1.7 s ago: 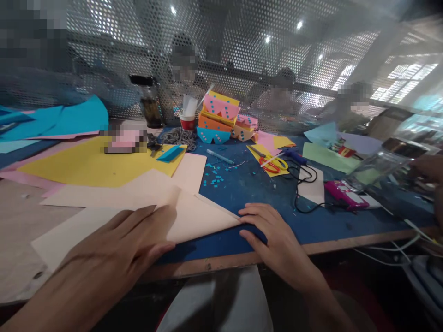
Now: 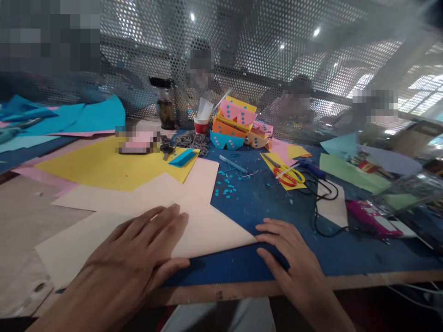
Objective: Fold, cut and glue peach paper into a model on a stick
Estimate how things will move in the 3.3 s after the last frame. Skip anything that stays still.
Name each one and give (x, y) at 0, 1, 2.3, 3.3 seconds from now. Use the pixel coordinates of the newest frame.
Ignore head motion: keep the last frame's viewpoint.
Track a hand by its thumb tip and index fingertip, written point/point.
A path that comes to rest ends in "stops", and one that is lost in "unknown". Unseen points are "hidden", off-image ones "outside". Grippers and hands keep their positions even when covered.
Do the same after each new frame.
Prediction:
folded peach paper sheet: (195, 233) (210, 244) (209, 242) (212, 240)
left hand: (185, 262)/(188, 218) (197, 281)/(205, 231) (201, 275)/(206, 229) (197, 253)/(208, 224)
right hand: (262, 249)/(256, 241) (283, 244)/(279, 248) stops

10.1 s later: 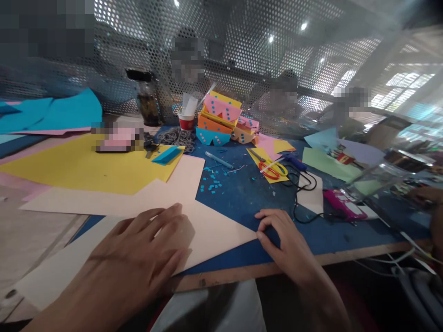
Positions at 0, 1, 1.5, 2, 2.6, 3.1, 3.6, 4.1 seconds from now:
folded peach paper sheet: (197, 236) (193, 235) (193, 234) (210, 239) (209, 238) (207, 243) (208, 240) (210, 239)
left hand: (179, 253)/(189, 228) (173, 253)/(186, 223) (178, 255)/(187, 224) (200, 265)/(204, 229) (199, 266)/(204, 228) (200, 268)/(205, 227) (202, 266)/(209, 225) (199, 258)/(208, 223)
right hand: (264, 232)/(261, 234) (268, 225)/(260, 230) (261, 225)/(263, 231) (277, 225)/(278, 231) (277, 226)/(279, 232) (277, 223)/(279, 230) (277, 214)/(279, 221) (282, 231)/(270, 223)

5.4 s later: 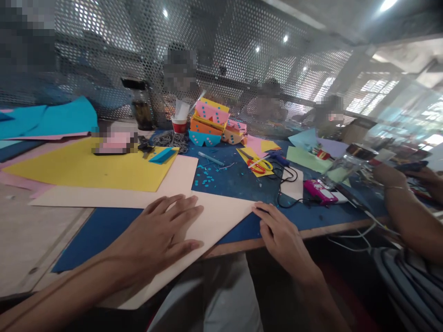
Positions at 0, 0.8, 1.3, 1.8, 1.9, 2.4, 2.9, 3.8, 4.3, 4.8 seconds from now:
right hand: (264, 223)/(250, 209) (262, 224)/(250, 211) (253, 231)/(245, 215) (244, 241)/(241, 219) (242, 242)/(240, 219) (234, 256)/(234, 226) (229, 264)/(230, 231) (220, 275)/(223, 237) (258, 214)/(254, 201) (256, 197)/(255, 190)

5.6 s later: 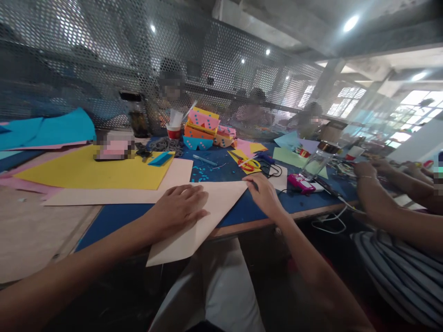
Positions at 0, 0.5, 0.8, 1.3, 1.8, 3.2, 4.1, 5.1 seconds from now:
folded peach paper sheet: (205, 219) (206, 219) (205, 222) (205, 223) (205, 224) (204, 224) (204, 224) (206, 233)
left hand: (207, 212)/(207, 196) (206, 211)/(206, 195) (208, 214)/(207, 195) (209, 215)/(207, 196) (210, 214)/(207, 195) (210, 215)/(206, 195) (210, 215)/(206, 194) (211, 225)/(209, 203)
right hand: (248, 183)/(242, 181) (235, 214)/(230, 207) (234, 218)/(230, 208) (233, 223)/(228, 213) (230, 229)/(225, 217) (222, 245)/(219, 224) (221, 250)/(217, 231) (228, 237)/(224, 219)

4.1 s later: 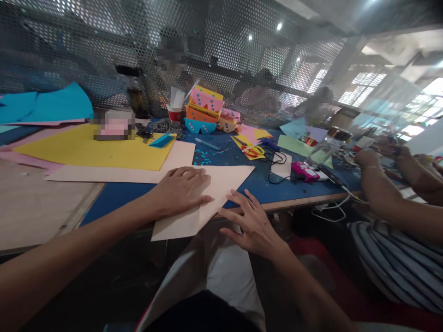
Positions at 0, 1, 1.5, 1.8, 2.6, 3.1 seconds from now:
folded peach paper sheet: (206, 206) (208, 214) (206, 214) (207, 177) (196, 127) (211, 182)
left hand: (212, 197)/(209, 178) (213, 207)/(211, 186) (209, 205)/(213, 193) (204, 165)/(207, 149) (199, 84)/(205, 81) (211, 173)/(215, 168)
right hand: (222, 231)/(219, 212) (230, 218)/(227, 202) (236, 212)/(228, 204) (237, 177)/(229, 166) (229, 133)/(219, 122) (239, 179)/(229, 177)

